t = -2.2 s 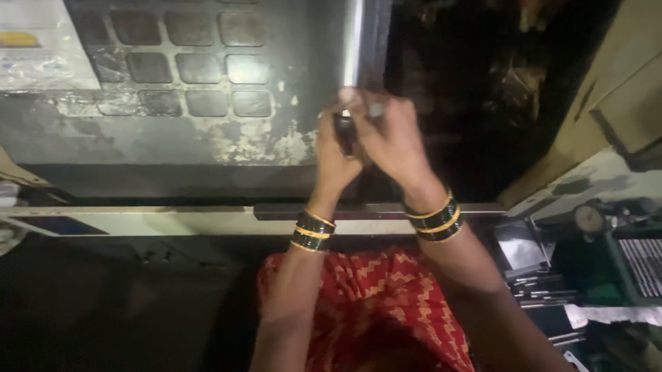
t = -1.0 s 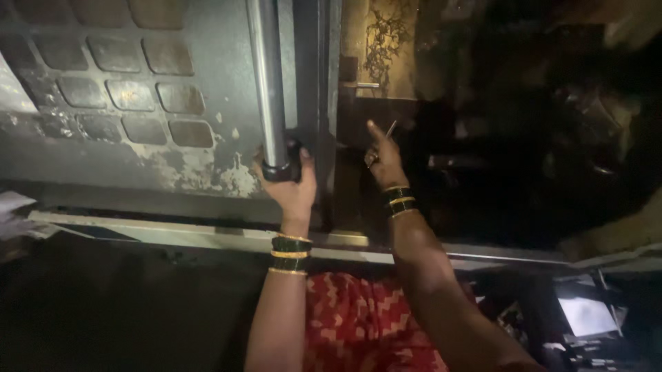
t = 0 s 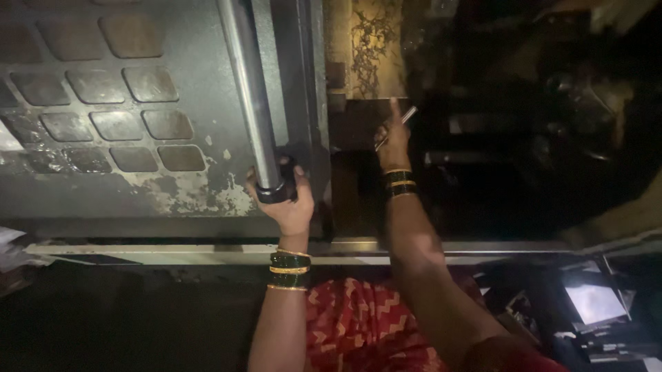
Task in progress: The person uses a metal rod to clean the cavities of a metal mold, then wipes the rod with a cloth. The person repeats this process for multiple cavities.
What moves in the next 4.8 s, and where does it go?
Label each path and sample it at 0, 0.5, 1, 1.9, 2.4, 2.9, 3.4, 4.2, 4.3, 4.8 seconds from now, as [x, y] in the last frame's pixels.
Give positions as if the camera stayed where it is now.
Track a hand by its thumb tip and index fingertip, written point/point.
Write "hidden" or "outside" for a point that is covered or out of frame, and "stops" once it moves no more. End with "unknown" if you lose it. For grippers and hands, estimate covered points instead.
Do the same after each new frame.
gray sliding machine door with bar handle: [137, 158] [137, 166] [134, 169] [133, 171] [135, 175] [137, 175] [133, 165] [193, 181] [203, 186] [265, 188]
plain steel rod: [403, 119] [389, 121] [376, 101] [352, 95] [351, 97] [350, 99] [313, 109] hidden hidden hidden
machined steel rod with narrow tip: [383, 139] [385, 138] [390, 114] [372, 120] [371, 122] [364, 122] [453, 76] outside outside outside
left hand: [298, 170]/[264, 161] [298, 172]/[267, 169] [298, 183]/[260, 175] [291, 185]/[259, 174] [297, 183]/[261, 179] [294, 181]/[261, 178] [255, 160]/[222, 164] [260, 172]/[220, 156] [281, 176]/[244, 156] [446, 207]/[402, 163]
right hand: [395, 99]/[391, 116] [377, 107]/[380, 130] [384, 91]/[375, 98] [352, 122]/[361, 113] [349, 126]/[359, 128] [349, 132]/[361, 102] [421, 84]/[428, 61] outside outside outside

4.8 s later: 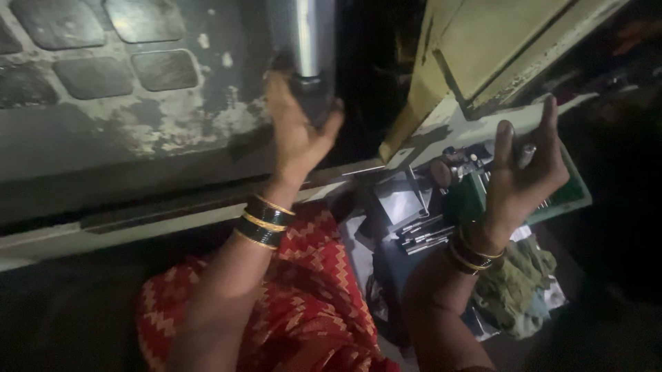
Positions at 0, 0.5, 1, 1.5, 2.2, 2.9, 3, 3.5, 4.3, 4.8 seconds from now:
gray sliding machine door with bar handle: [134, 93] [209, 88] [222, 91] [222, 115] stops
machined steel rod with narrow tip: [525, 156] [520, 153] [526, 154] [403, 200] [417, 193] [419, 193] [418, 191] [424, 185] [427, 182] [426, 197]
left hand: [335, 116]/[294, 76] [412, 119]/[386, 54] [415, 120]/[396, 54] [380, 207]/[379, 194] [381, 198]/[389, 198] [389, 191]/[385, 180] [389, 191]/[384, 178] [386, 189]/[387, 176] [386, 190]/[390, 169] [391, 200]/[396, 196]
right hand: [506, 126]/[554, 103] [505, 124]/[548, 98] [491, 138]/[544, 105] [395, 206]/[403, 207] [399, 196]/[401, 191] [398, 193]/[403, 190] [398, 192]/[402, 188] [405, 188]/[412, 187] [412, 186]/[418, 189] [411, 203]/[412, 199]

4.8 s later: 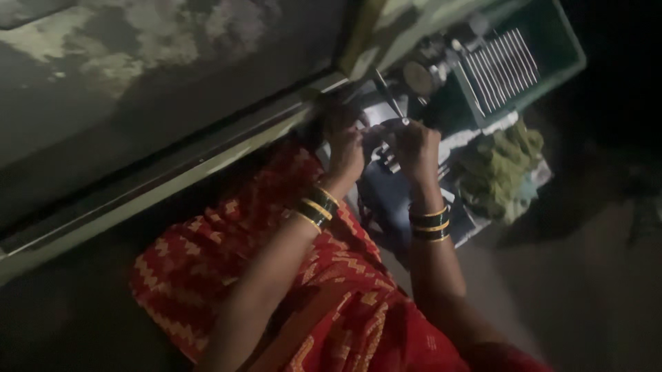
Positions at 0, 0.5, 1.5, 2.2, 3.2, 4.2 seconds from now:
machined steel rod with narrow tip: [404, 123] hidden hidden [346, 177] [298, 197] [297, 203]
square slotted metal gauge: hidden [440, 202] [451, 196] [326, 174] [292, 196] [289, 206]
left hand: [364, 132]/[369, 127] [399, 201]/[400, 186] [391, 207]/[391, 198] [326, 176]/[325, 161] [269, 184]/[299, 172] [293, 192]/[308, 185]
right hand: [388, 134]/[388, 129] [444, 187]/[453, 177] [452, 193]/[460, 193] [344, 185]/[337, 172] [312, 200]/[310, 190] [307, 219]/[303, 201]

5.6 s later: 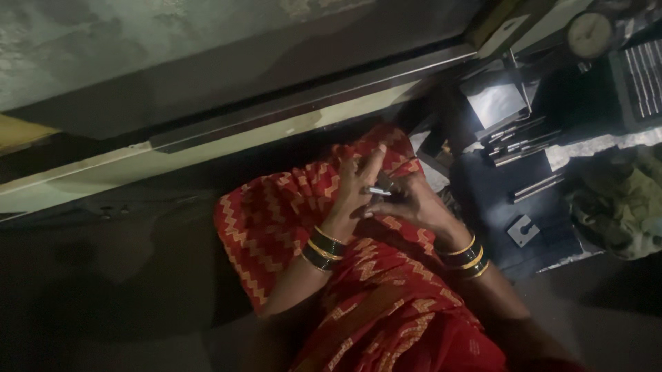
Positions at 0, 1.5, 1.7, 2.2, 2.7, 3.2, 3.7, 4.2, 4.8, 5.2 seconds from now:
machined steel rod with narrow tip: [381, 192] [571, 203] [561, 198] [533, 186] [497, 169] [424, 138] [385, 168] [386, 168] [393, 165] [384, 169]
square slotted metal gauge: [376, 189] [560, 205] [553, 206] stops
rectangular keyhole metal gauge: [522, 230] [522, 230] [522, 230] [519, 231] [469, 184] [398, 160] [384, 168] stops
left hand: [385, 181]/[381, 148] [486, 184]/[485, 200] [493, 190]/[490, 206] [478, 198]/[480, 207] [460, 179]/[462, 176] [385, 132]/[395, 140] [381, 135]/[390, 148] [380, 132]/[386, 143] [384, 148]/[402, 146] [393, 150]/[402, 152]
right hand: [377, 210]/[370, 194] [553, 210]/[576, 203] [526, 232]/[540, 227] [539, 214]/[521, 226] [482, 182]/[482, 168] [434, 175]/[430, 135] [407, 182]/[403, 164] [413, 171]/[399, 170] [408, 179]/[410, 168] [402, 184]/[403, 174]

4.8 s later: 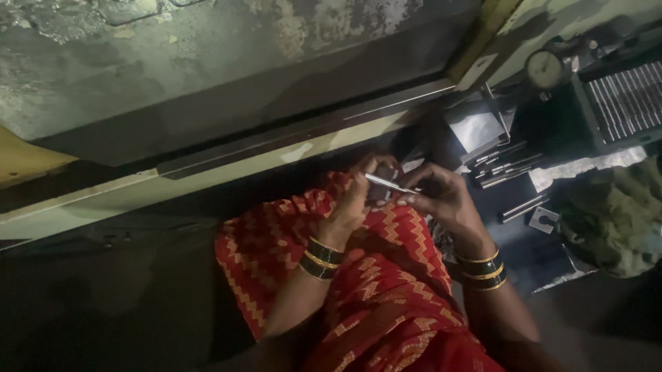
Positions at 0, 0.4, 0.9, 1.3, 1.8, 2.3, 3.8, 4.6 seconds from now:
machined steel rod with narrow tip: [389, 184] [381, 188] [387, 191] [381, 197] [413, 179] [511, 202] [657, 87] hidden
rectangular keyhole metal gauge: [380, 186] [382, 190] [381, 191] [386, 195] [401, 185] [510, 221] [522, 253] [522, 253]
left hand: [379, 167]/[397, 166] [388, 170]/[397, 171] [365, 162]/[389, 159] [385, 161]/[392, 171] [366, 165]/[368, 159] [441, 189]/[450, 195] [463, 213]/[461, 224] [456, 210]/[459, 220]
right hand: [404, 197]/[405, 186] [398, 202]/[399, 192] [388, 221]/[382, 193] [381, 218]/[383, 202] [405, 185]/[406, 171] [505, 216]/[500, 215] [647, 104]/[658, 86] outside

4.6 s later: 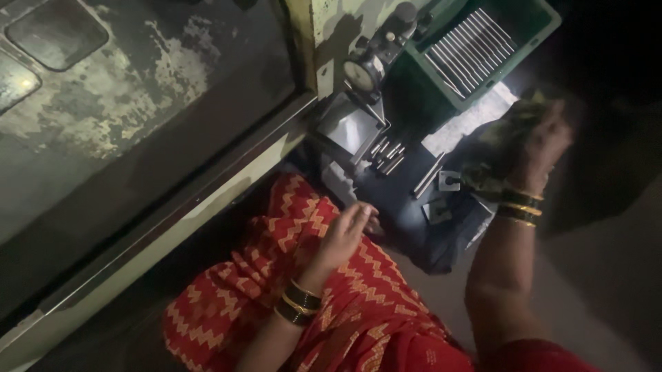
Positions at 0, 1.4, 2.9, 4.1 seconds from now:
olive green cloth: [509, 143] [223, 233] [556, 132] [521, 168]
left hand: [366, 209]/[376, 215] [252, 247]/[256, 197] [392, 335]/[413, 320] outside/[412, 366]
right hand: [552, 114]/[535, 116] [231, 309]/[196, 264] [564, 108]/[583, 99] [418, 159]/[407, 145]

